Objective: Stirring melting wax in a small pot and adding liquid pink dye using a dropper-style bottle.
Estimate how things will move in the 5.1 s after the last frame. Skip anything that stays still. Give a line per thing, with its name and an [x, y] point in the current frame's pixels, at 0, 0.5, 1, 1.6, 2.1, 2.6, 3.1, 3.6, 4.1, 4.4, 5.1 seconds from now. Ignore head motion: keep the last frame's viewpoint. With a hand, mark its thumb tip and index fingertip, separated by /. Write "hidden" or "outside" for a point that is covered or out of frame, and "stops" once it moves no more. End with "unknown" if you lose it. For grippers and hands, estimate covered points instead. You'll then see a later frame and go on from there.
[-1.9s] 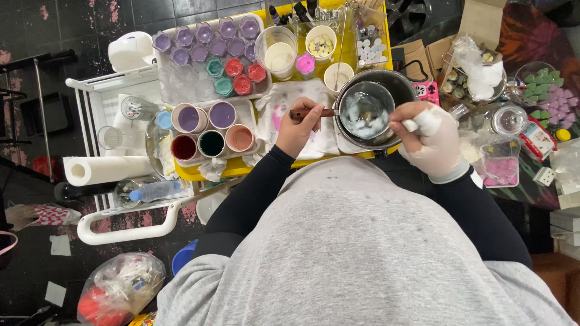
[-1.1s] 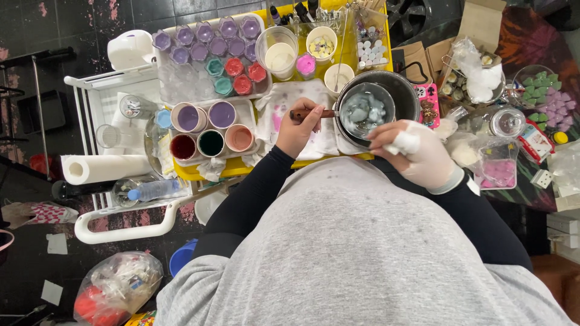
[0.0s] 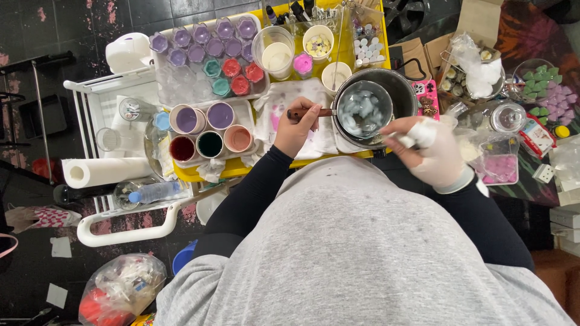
metal spatula with white wrapped handle: [393, 136] [400, 124] [397, 123] [403, 118] [402, 113] [402, 118] [400, 134] [399, 134] [398, 135] [396, 136] [395, 110]
right hand: [385, 141]/[384, 132] [396, 128]/[398, 121] [391, 126]/[394, 120] [395, 121]/[399, 114] [400, 119]/[403, 114] [416, 116]/[420, 112] [395, 134]/[399, 132] [398, 134]/[406, 132] [396, 135]/[405, 134] [390, 137]/[399, 135] [394, 118]/[398, 119]

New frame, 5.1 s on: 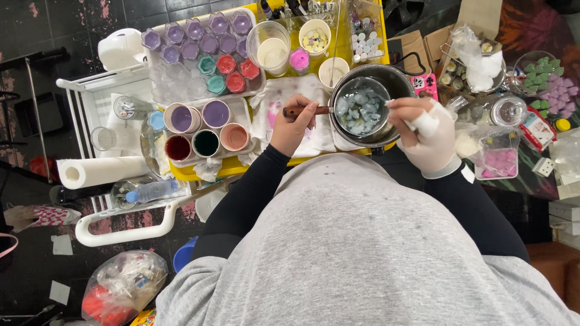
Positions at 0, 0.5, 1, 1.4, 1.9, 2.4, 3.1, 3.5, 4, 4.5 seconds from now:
metal spatula with white wrapped handle: [391, 106] [378, 119] [370, 134] [391, 129] [381, 138] [384, 137] [375, 126] [383, 136] stops
right hand: [391, 115]/[394, 115] [377, 130]/[375, 125] [372, 146]/[364, 140] [386, 132]/[388, 124] [374, 147]/[375, 138] [377, 144]/[377, 136] [373, 135]/[370, 130] [373, 146]/[373, 138] [378, 138]/[382, 132] [379, 141]/[379, 132]

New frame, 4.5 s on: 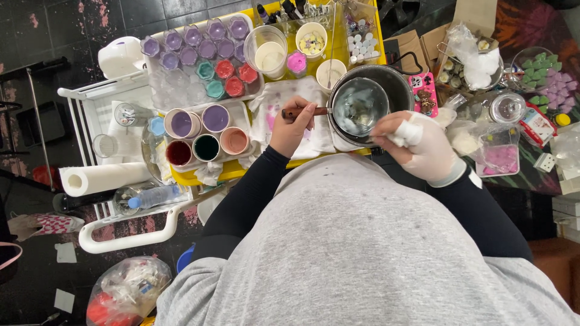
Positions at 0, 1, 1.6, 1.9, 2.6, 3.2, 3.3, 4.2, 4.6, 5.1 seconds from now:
metal spatula with white wrapped handle: [384, 135] [380, 138] [392, 118] [392, 120] [393, 116] [393, 118] [393, 120] [371, 132] [384, 135] [390, 114]
right hand: [377, 141]/[376, 133] [371, 145]/[369, 138] [391, 124]/[397, 120] [387, 125]/[390, 123] [390, 122]/[397, 121] [394, 122]/[403, 123] [391, 123]/[400, 124] [364, 142]/[370, 136] [376, 144]/[381, 137] [398, 125]/[406, 118]

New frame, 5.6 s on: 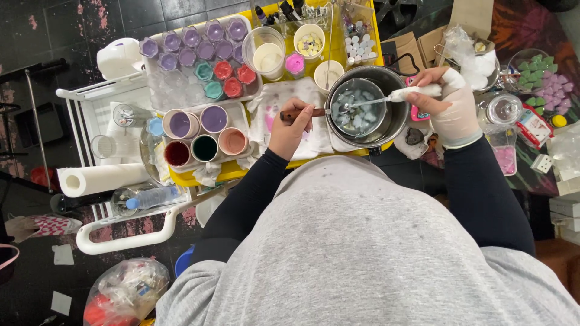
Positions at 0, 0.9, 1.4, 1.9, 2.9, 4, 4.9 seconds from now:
metal spatula with white wrapped handle: [391, 98] [391, 107] [398, 122] [403, 109] [402, 97] [416, 94] [396, 110]
right hand: [410, 94]/[422, 84] [409, 121]/[414, 107] [436, 132]/[415, 124] [421, 116]/[413, 101] [427, 80]/[433, 73] [445, 60]/[457, 57] [405, 121]/[409, 108]

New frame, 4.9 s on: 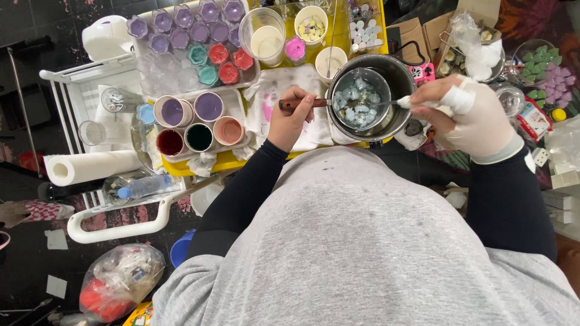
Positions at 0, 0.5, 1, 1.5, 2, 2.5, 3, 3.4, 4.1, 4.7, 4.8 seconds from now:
metal spatula with white wrapped handle: [402, 102] [387, 102] [409, 83] [396, 83] [397, 95] [393, 97] [392, 96] [393, 94] [389, 85] stops
left hand: [310, 96]/[310, 103] [310, 97]/[311, 102] [311, 97]/[310, 102] [311, 96]/[311, 102] [310, 97]/[310, 103] [311, 96]/[311, 103] [315, 101]/[312, 91] [316, 105]/[306, 89] [259, 121]/[257, 116] outside outside
right hand: [412, 113]/[417, 100] [400, 108]/[400, 101] [429, 87]/[432, 88] [417, 79]/[423, 63] [437, 91]/[433, 96] [420, 111]/[427, 97] [425, 109]/[425, 92] [423, 106]/[422, 89] [441, 98]/[434, 75] [427, 108]/[431, 90] [428, 109]/[435, 92]

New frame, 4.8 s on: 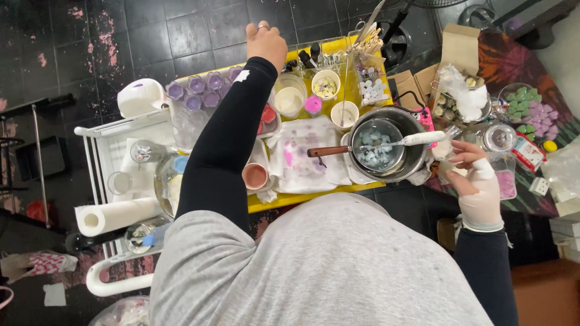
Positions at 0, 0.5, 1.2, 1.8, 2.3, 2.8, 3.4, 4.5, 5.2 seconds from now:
pink dye dropper bottle: hidden hidden hidden hidden hidden [284, 70] [319, 87] [416, 167] [419, 181]
left hand: [276, 47]/[277, 48] [284, 52]/[282, 58] [283, 63]/[284, 60] [287, 60]/[282, 62] [286, 59]/[282, 62] [277, 56]/[274, 56] [309, 87]/[305, 77] [411, 172]/[403, 165] [408, 189]/[432, 168]
right hand: [447, 175]/[453, 161] [438, 170]/[443, 158] [444, 164]/[450, 155] [444, 165]/[449, 156] [445, 166]/[450, 158] [448, 166]/[453, 158] [462, 158]/[470, 147] [419, 170]/[416, 162] [426, 171]/[417, 170]

